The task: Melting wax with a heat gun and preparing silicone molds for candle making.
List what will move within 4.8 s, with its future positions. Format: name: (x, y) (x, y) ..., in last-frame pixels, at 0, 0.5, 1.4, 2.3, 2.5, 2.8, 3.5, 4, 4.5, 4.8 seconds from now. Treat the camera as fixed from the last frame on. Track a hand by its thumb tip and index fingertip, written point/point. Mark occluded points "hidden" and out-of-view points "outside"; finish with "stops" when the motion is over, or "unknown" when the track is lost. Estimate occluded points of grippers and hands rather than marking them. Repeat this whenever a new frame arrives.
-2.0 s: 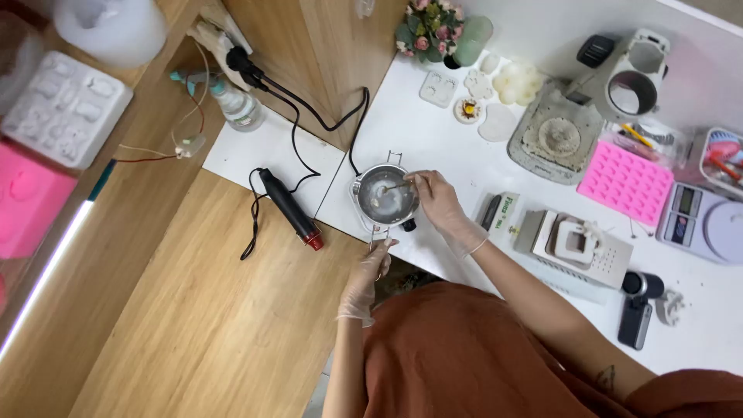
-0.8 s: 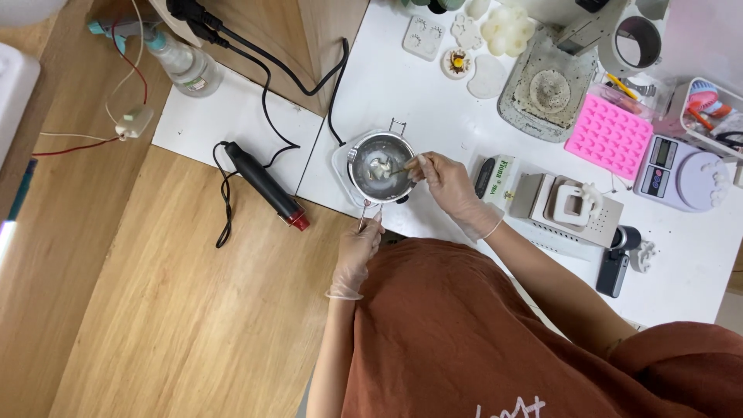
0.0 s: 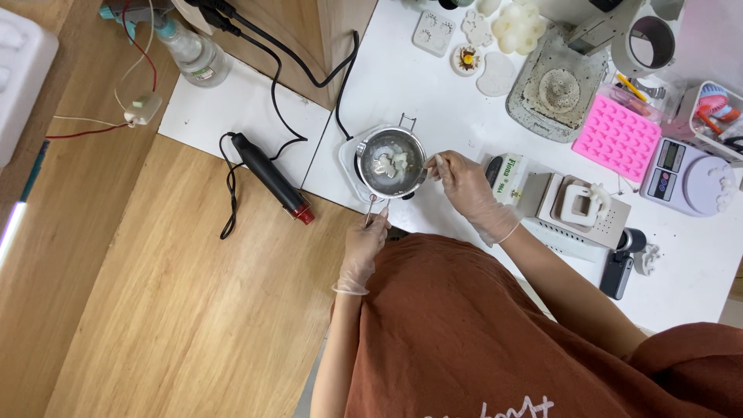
gold stirring spoon: (420, 172) (417, 178) (403, 168) (410, 163) stops
right hand: (433, 163)/(431, 166) (435, 165)/(427, 173) (409, 178)/(403, 172) (417, 167)/(414, 163) (420, 162)/(419, 156) (421, 166)/(420, 169) (414, 163)/(418, 161) (412, 164)/(417, 163) (415, 163)/(418, 164) (414, 158)/(417, 161)

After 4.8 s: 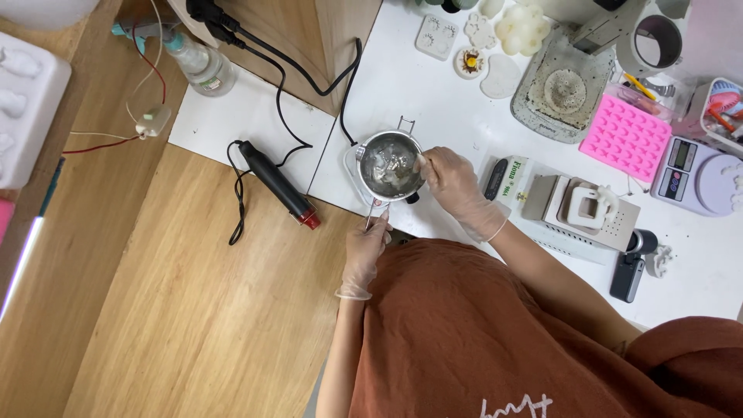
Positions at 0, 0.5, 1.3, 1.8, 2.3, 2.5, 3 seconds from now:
steel melting pot with wire handle: (391, 165) (395, 167) (402, 184) stops
black heat gun with red nozzle: (277, 183) (277, 183) (263, 183) (262, 277) outside (498, 347) (502, 190)
left hand: (385, 216)/(388, 229) (387, 217)/(389, 229) (291, 186)/(283, 188) (306, 293)/(310, 269) (400, 390)/(400, 338) (424, 300)/(400, 278) (367, 240)/(334, 219)
right hand: (416, 162)/(420, 166) (427, 140)/(421, 142) (461, 152)/(458, 136) (295, 268)/(246, 215) (477, 366)/(355, 275) (482, 367)/(423, 314) (472, 180)/(474, 151)

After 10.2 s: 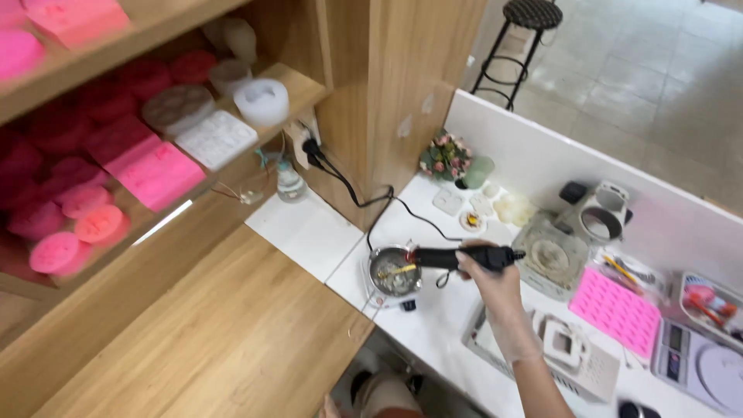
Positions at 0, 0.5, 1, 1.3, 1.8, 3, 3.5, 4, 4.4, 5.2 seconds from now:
black heat gun with red nozzle: (462, 258) (453, 261) (438, 260) (437, 260) (439, 261) (437, 263) (429, 264) (437, 256) (434, 246) (430, 250)
left hand: (329, 383)/(334, 387) (350, 354)/(346, 341) (378, 323)/(360, 309) (375, 330)/(354, 325) (541, 268)/(505, 331) (377, 334)/(365, 316) unknown
right hand: (460, 256)/(465, 247) (455, 256)/(461, 249) (439, 257)/(442, 249) (439, 254)/(442, 247) (438, 258)/(444, 251) (425, 270)/(435, 257) (421, 273)/(429, 259) (434, 255)/(438, 249) (437, 242)/(440, 239) (429, 244)/(434, 240)

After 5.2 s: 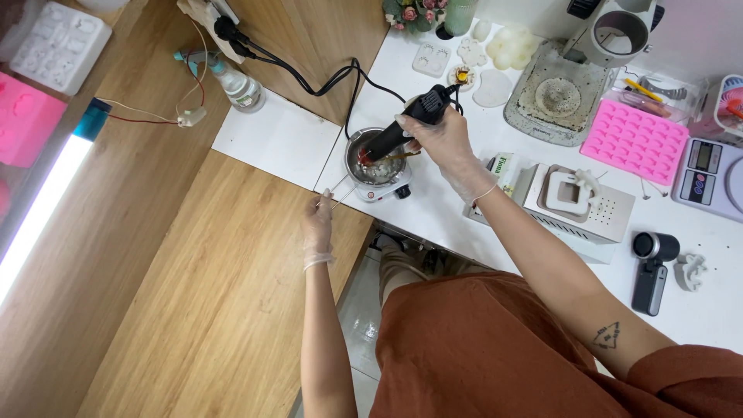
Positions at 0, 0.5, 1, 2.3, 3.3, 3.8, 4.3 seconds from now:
left hand: (326, 193)/(331, 199) (293, 172)/(312, 173) (285, 158)/(307, 157) stops
right hand: (401, 118)/(409, 111) (400, 118)/(406, 109) (394, 119)/(402, 108) (395, 127)/(405, 112) (392, 132)/(404, 114) (395, 126)/(404, 115) (394, 126)/(403, 114)

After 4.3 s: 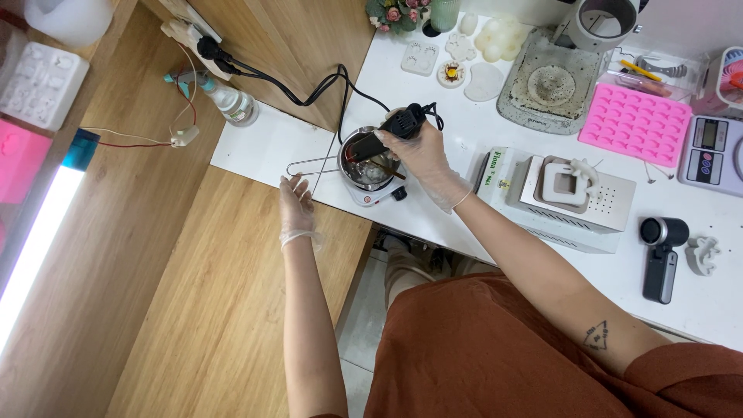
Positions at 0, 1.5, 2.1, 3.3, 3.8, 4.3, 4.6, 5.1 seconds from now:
steel melting pot with wire handle: (369, 158) (369, 163) (360, 166) (371, 161) (387, 162) (381, 166) (385, 179) (368, 163)
black heat gun with red nozzle: (387, 135) (393, 133) (325, 118) (346, 119) (399, 112) (412, 89) (410, 80) (403, 117)
left hand: (282, 179)/(302, 173) (286, 159)/(302, 161) (290, 152)/(304, 156) (324, 172)/(313, 181) (376, 206)/(393, 217) (395, 204)/(405, 221) (405, 216)/(416, 231) (408, 187)/(423, 197)
right hand: (379, 134)/(387, 122) (386, 129)/(391, 118) (312, 132)/(328, 98) (330, 133)/(349, 102) (382, 126)/(405, 106) (394, 95)/(414, 82) (398, 81)/(418, 71) (388, 121)/(411, 107)

